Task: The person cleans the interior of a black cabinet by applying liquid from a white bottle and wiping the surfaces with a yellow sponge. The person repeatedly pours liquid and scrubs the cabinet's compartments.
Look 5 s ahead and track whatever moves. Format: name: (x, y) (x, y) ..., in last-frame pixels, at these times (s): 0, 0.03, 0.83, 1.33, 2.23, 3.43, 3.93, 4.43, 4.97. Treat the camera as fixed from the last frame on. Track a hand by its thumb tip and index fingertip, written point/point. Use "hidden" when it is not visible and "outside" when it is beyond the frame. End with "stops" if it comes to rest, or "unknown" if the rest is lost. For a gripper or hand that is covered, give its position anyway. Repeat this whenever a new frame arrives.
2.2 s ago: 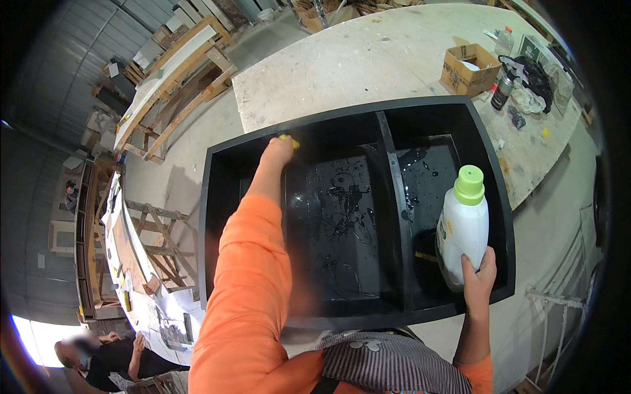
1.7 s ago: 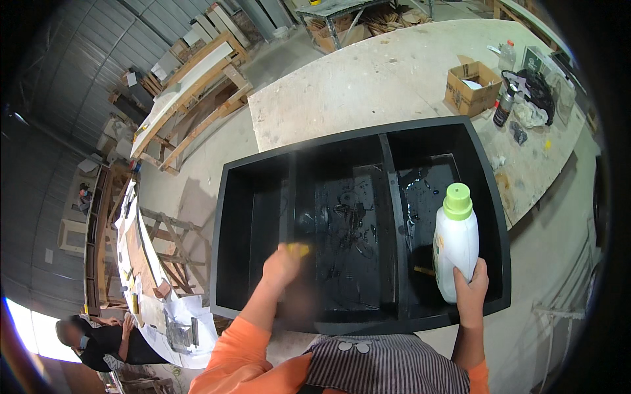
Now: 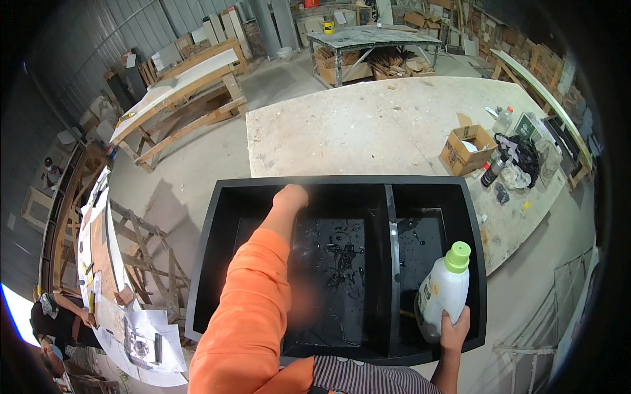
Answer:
yellow sponge: hidden hidden hidden (294, 256) (301, 234) hidden (296, 308) (297, 295) (295, 319)
left hand: (304, 196)/(298, 196) (303, 196)/(298, 197) (307, 211)/(296, 214) (301, 259)/(287, 257) (300, 224)/(297, 230) (307, 350)/(289, 328) (309, 319)/(287, 296) (302, 315)/(286, 297) (299, 337)/(285, 318)
right hand: (446, 312)/(454, 306) (446, 312)/(454, 306) (447, 314)/(453, 307) (446, 311)/(453, 302) (445, 309)/(451, 301) (440, 301)/(447, 292) stops

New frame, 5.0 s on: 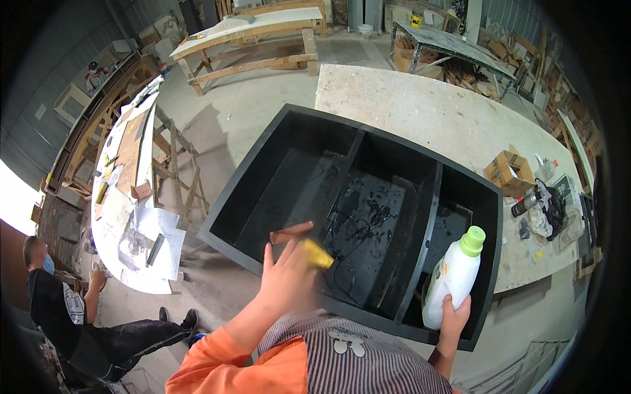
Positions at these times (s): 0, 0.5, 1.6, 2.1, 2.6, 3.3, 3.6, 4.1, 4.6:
yellow sponge: (315, 253) (305, 274) (324, 233) (313, 250) (312, 242) (307, 252) (304, 252) (300, 252) hidden
left hand: (312, 273)/(307, 249) (301, 297)/(295, 274) (321, 241)/(316, 222) (312, 269)/(311, 241) (314, 261)/(315, 246) (301, 249)/(308, 222) (327, 225)/(327, 194) (311, 240)/(325, 220) (323, 207)/(324, 181)

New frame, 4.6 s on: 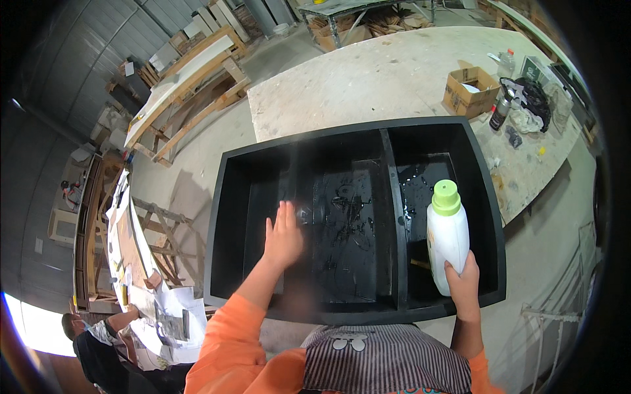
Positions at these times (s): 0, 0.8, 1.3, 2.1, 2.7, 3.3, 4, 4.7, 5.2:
white bottle with green cap: (448, 237) (441, 239) (450, 237) (443, 231) (447, 232) (466, 241) (464, 240) (451, 233) (447, 233)
yellow sponge: hidden hidden hidden (302, 262) (267, 234) (291, 224) (308, 255) (376, 236) (386, 250)
left hand: (296, 228)/(286, 205) (300, 243)/(282, 243) (304, 154)/(288, 156) (306, 271)/(298, 252) (287, 229)/(275, 233) (302, 222)/(292, 219) (318, 251)/(314, 242) (381, 243)/(377, 229) (387, 252)/(374, 229)
right hand: (449, 263)/(457, 250) (444, 268)/(453, 260) (450, 266)/(461, 254) (443, 258)/(454, 251) (448, 258)/(457, 250) (468, 267)/(474, 255) (465, 270)/(472, 257) (459, 260)/(464, 251) (456, 262)/(459, 250)

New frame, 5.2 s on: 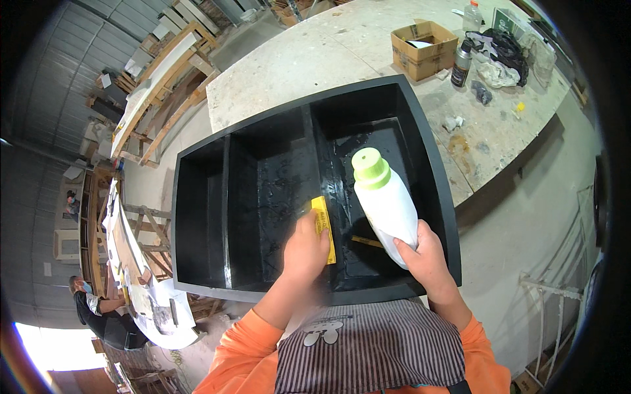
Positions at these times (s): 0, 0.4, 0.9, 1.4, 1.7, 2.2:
white bottle with green cap: (385, 207) (388, 206) (391, 205) (388, 172) (406, 177) (381, 143)
yellow sponge: (322, 229) (315, 200) (312, 172) (314, 130) (329, 182) (337, 175)
left hand: (323, 231)/(308, 208) (329, 226)/(315, 194) (327, 198)/(310, 166) (330, 153)/(312, 129) (345, 203)/(328, 173) (350, 200)/(334, 168)
right hand: (398, 239)/(405, 225) (400, 239)/(407, 226) (401, 239)/(409, 227) (419, 215)/(415, 202) (413, 224)/(425, 209) (395, 209)/(394, 200)

